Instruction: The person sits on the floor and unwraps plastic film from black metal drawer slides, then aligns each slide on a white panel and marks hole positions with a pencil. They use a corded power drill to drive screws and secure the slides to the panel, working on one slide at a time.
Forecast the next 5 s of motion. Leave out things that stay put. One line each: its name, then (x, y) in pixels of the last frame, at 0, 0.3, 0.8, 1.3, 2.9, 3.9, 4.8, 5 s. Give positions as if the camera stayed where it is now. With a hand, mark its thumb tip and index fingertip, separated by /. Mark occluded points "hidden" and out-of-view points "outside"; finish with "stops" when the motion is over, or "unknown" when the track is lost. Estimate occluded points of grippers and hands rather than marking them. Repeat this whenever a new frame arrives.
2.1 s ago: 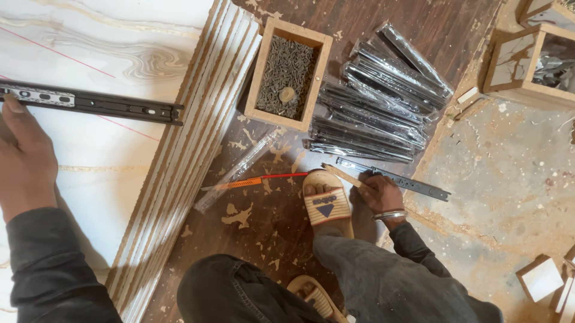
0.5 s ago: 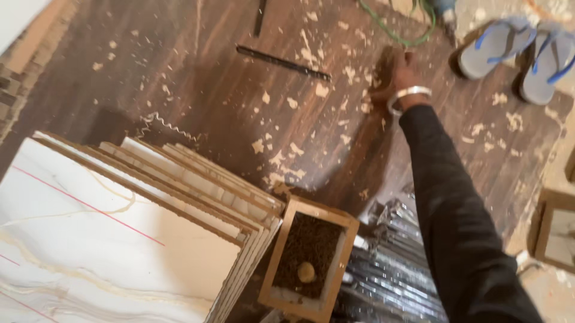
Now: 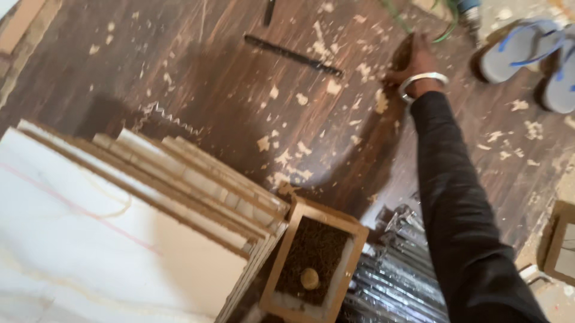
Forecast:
blue corded power drill: (469, 9) (469, 9) (439, 61) (395, 138) (399, 127) outside outside outside
right hand: (378, 78)/(418, 21) (379, 71)/(390, 63) (416, 85)/(408, 102) outside (393, 149)/(391, 135) outside outside outside

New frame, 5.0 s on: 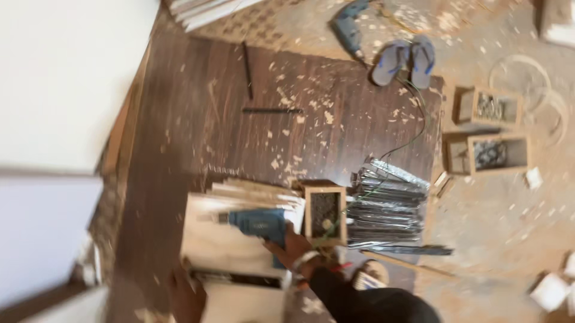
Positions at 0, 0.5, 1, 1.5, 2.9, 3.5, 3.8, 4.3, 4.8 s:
black metal drawer slide: (235, 278) (195, 293) (181, 298) (177, 302) (162, 308) (158, 307) (157, 305) stops
blue corded power drill: (261, 223) (220, 237) (223, 232) stops
short wooden spacer block: hidden hidden (129, 290) (130, 291) (116, 296) (114, 292) stops
left hand: (190, 281)/(175, 260) (157, 293)/(136, 273) (149, 299)/(122, 283) (133, 303)/(123, 288) (115, 307)/(112, 295) (109, 302)/(112, 293) (105, 301)/(108, 291) stops
right hand: (259, 248)/(280, 223) (231, 270)/(256, 243) (210, 308)/(210, 293) (208, 310)/(206, 297) (196, 319)/(188, 304) (193, 316)/(186, 301) stops

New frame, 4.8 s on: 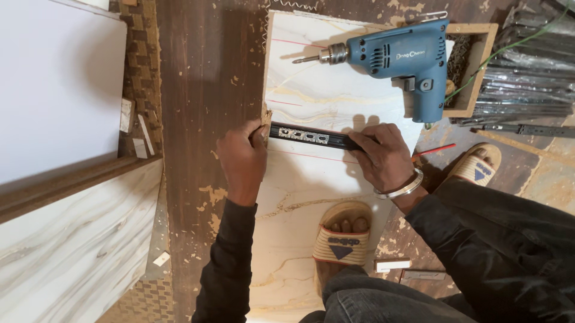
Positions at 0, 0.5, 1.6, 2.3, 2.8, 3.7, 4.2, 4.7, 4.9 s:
black metal drawer slide: (317, 137) (316, 136) (311, 129) (306, 128) stops
short wooden spacer block: (266, 119) (265, 118) (258, 112) (255, 109) stops
left hand: (262, 127)/(263, 120) (260, 128)/(262, 120) (256, 119)/(256, 113) (251, 119)/(253, 108) (253, 117)/(252, 110) (252, 119)/(252, 111) (251, 118)/(252, 110) (253, 122)/(252, 109) (253, 124)/(249, 107)
right hand: (356, 153)/(352, 133) (353, 151)/(350, 132) (348, 144)/(345, 127) (345, 143)/(341, 124) (348, 143)/(344, 123) (346, 143)/(341, 123) (344, 138)/(339, 126) stops

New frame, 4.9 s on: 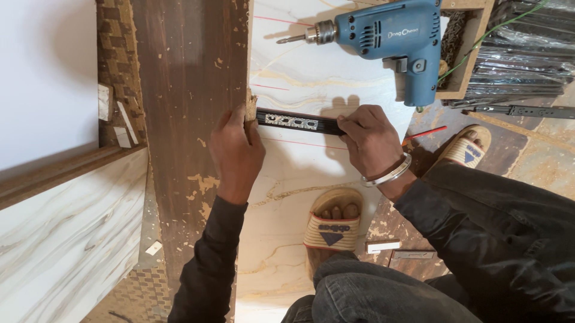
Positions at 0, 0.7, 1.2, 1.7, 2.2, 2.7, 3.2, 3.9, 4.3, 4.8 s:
short wooden spacer block: (251, 108) (249, 110) (246, 114) (225, 150) (295, 204) stops
left hand: (251, 123)/(246, 105) (250, 123)/(246, 108) (248, 121)/(245, 106) (225, 145)/(214, 133) (317, 151)/(319, 137) (313, 138)/(322, 130) (312, 136)/(323, 130) (312, 136)/(316, 132) (313, 138)/(312, 133) (314, 138)/(309, 133)
right hand: (344, 135)/(338, 122) (343, 135)/(338, 122) (341, 133)/(337, 121) (339, 134)/(336, 123) (338, 133)/(336, 123) (336, 134)/(334, 122) (355, 145)/(366, 116) (392, 122)/(396, 120) (370, 146)/(370, 139) (450, 79)/(447, 77)

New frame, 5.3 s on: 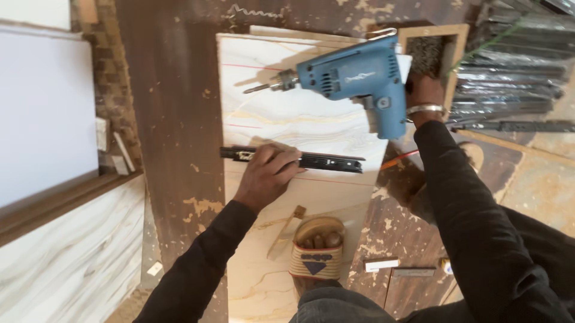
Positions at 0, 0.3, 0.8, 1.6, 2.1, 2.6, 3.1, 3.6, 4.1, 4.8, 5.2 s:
black metal drawer slide: (293, 159) (297, 158) (291, 161) (285, 165) (277, 162) (280, 162) (280, 160) (281, 161) (282, 161) (284, 161) (287, 162)
left hand: (300, 169)/(296, 166) (300, 169)/(299, 164) (301, 172)/(295, 168) (293, 177)/(289, 172) (289, 179)/(290, 172) (286, 177)/(291, 171) (288, 176)/(292, 170) (291, 175)/(292, 170) (293, 175)/(292, 169) (290, 175)/(291, 170) (295, 172)/(289, 170)
right hand: (402, 78)/(405, 74) (415, 65)/(415, 71) (435, 70)/(436, 70) (428, 17)/(421, 15) (237, 93)/(237, 92) (236, 95)/(240, 94) (238, 92)/(237, 90) (242, 98)/(242, 93) (239, 98)/(242, 92) (271, 98)/(260, 64) (360, 97)/(402, 58)

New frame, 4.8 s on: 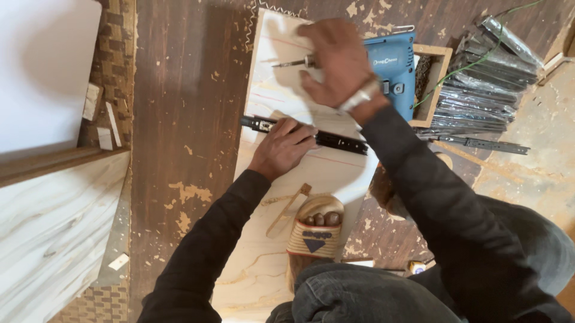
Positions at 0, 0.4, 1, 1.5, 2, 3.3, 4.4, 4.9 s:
blue corded power drill: (385, 59) (374, 61) (373, 49) (498, 81) (498, 167) (475, 172) (444, 192) (447, 196)
small dark screw: (276, 66) (276, 66) (272, 61) (351, 97) (393, 153) (387, 156) hidden hidden
right hand: (309, 70)/(310, 35) (374, 88)/(411, 61) (383, 74)/(393, 47) (510, 114)/(500, 64) (505, 188)/(521, 148) (491, 198)/(508, 151) (457, 232)/(475, 171) (458, 237)/(478, 175)

